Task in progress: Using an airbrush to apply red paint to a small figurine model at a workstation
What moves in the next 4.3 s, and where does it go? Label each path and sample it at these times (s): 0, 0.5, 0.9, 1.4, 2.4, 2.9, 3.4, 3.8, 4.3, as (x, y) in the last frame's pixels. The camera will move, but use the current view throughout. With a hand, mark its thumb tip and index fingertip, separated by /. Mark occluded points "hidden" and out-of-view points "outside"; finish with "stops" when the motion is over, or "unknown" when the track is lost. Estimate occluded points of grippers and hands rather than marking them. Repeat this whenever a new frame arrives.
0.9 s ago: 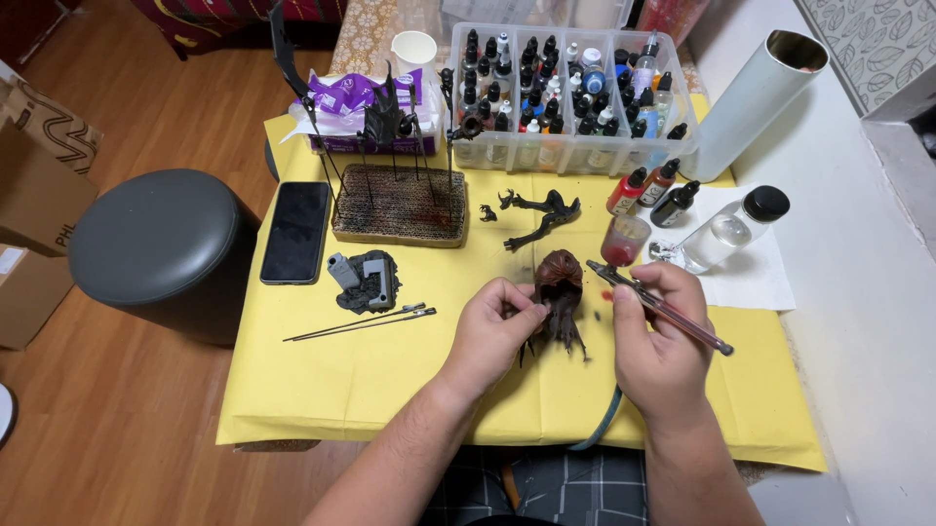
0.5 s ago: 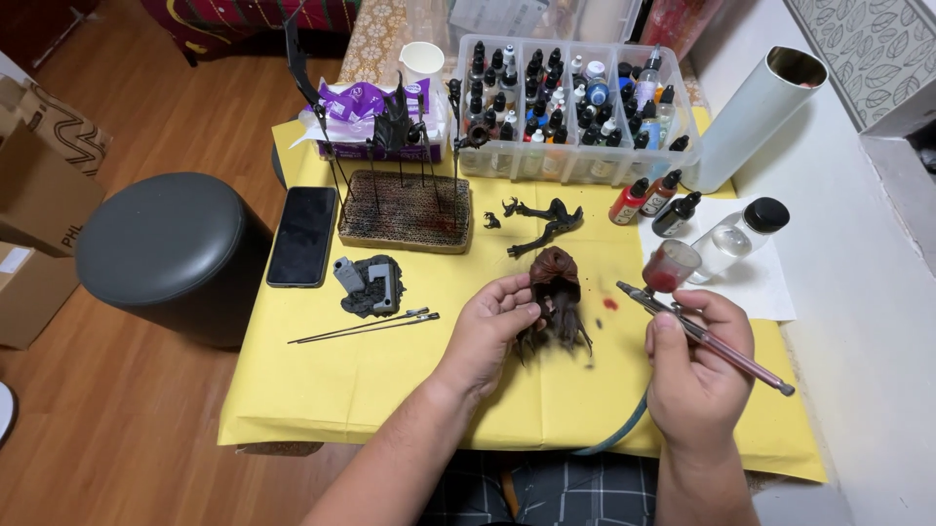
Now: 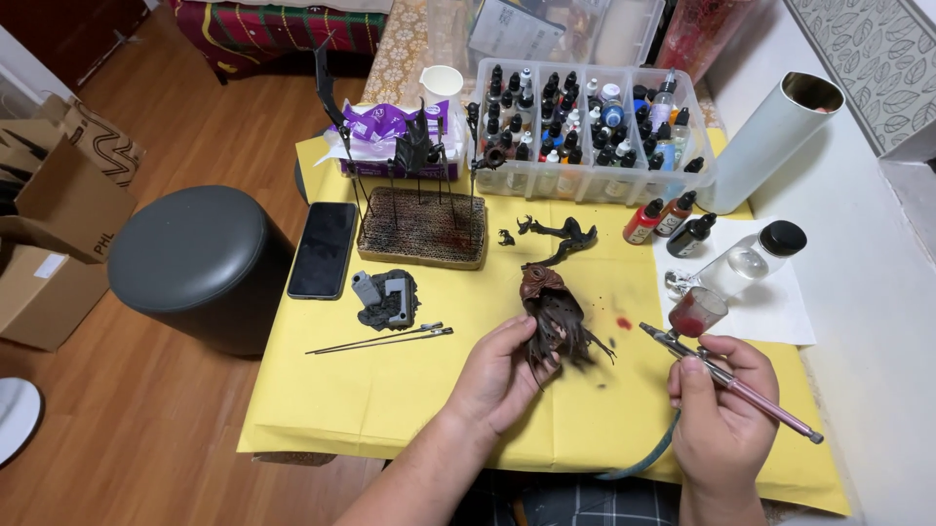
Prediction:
dark reddish-brown figurine: (556, 311) (561, 316) (557, 321) (548, 335) (558, 331) (552, 333) (556, 335) (569, 335) (562, 301)
pink and silver airbrush: (720, 376) (722, 376) (731, 381) (734, 380) (739, 381) (737, 381) (735, 380) (737, 379) (747, 365)
left hand: (537, 324)/(547, 321) (549, 328)/(556, 316) (546, 333)/(553, 328) (532, 331)/(563, 334) (540, 336)/(574, 330) (529, 335)/(565, 328) (539, 338)/(583, 341) (561, 354)/(583, 338) (565, 334)/(548, 271)
right hand: (694, 361)/(706, 345) (694, 360)/(707, 347) (706, 366)/(717, 350) (707, 365)/(720, 350) (713, 364)/(724, 352) (712, 365)/(724, 352) (709, 364)/(722, 351) (711, 363)/(725, 350) (715, 345)/(728, 330)

